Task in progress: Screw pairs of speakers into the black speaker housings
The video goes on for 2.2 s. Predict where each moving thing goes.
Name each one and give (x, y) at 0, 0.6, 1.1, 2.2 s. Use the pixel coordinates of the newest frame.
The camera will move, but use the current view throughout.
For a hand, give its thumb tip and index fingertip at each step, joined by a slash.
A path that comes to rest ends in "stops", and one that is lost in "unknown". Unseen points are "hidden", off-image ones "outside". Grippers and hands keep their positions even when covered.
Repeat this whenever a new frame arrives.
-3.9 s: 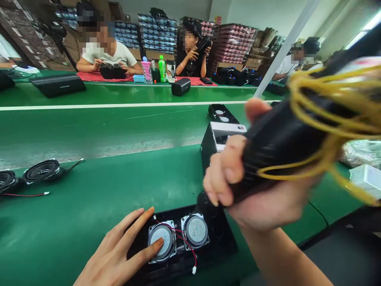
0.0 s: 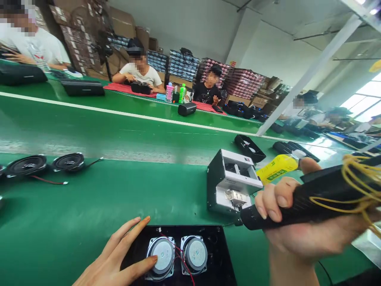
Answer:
black electric screwdriver with yellow rubber bands: (318, 197) (174, 175) (160, 180) (145, 200)
left hand: (135, 259)/(152, 232) outside/(160, 261) outside/(161, 258) outside/(162, 258)
right hand: outside/(301, 162) (198, 183)/(151, 167) (171, 189)/(146, 169) (150, 218)/(127, 195)

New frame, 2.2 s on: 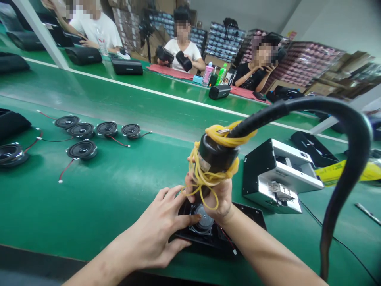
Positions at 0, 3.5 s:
black electric screwdriver with yellow rubber bands: (211, 165) outside
left hand: (186, 238)/(205, 218) (202, 221)/(224, 223)
right hand: (220, 179)/(192, 159) outside

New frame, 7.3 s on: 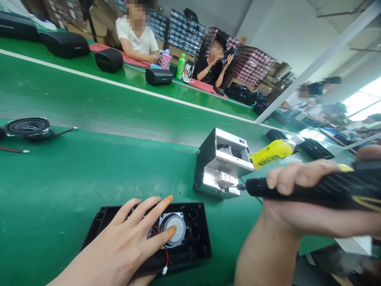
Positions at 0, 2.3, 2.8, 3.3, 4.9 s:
black electric screwdriver with yellow rubber bands: (333, 191) (190, 247) (188, 243) hidden (318, 163)
left hand: (151, 254)/(174, 231) (146, 274)/(171, 229) stops

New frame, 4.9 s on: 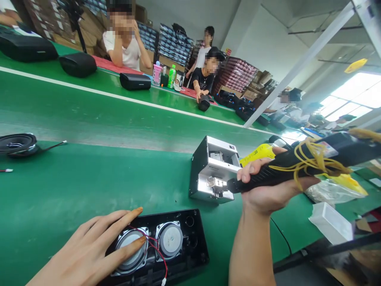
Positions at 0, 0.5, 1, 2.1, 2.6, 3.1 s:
black electric screwdriver with yellow rubber bands: (292, 165) (303, 177) (238, 227) (196, 238) (197, 244) (200, 250)
right hand: (338, 173)/(271, 150) (361, 195)/(281, 152) (270, 198)/(248, 168) (227, 259)/(182, 202) unknown

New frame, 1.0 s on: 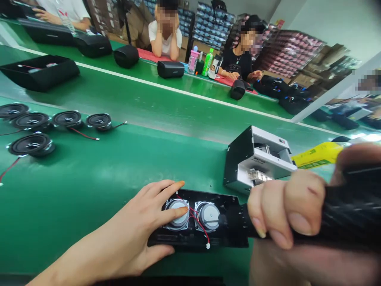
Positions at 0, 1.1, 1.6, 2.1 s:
black electric screwdriver with yellow rubber bands: (339, 211) (264, 214) (269, 219) (274, 224)
left hand: (162, 241)/(188, 211) (168, 241)/(187, 215) (173, 246)/(186, 217) (172, 253)/(188, 216)
right hand: outside/(375, 148) (311, 239)/(245, 180) unknown

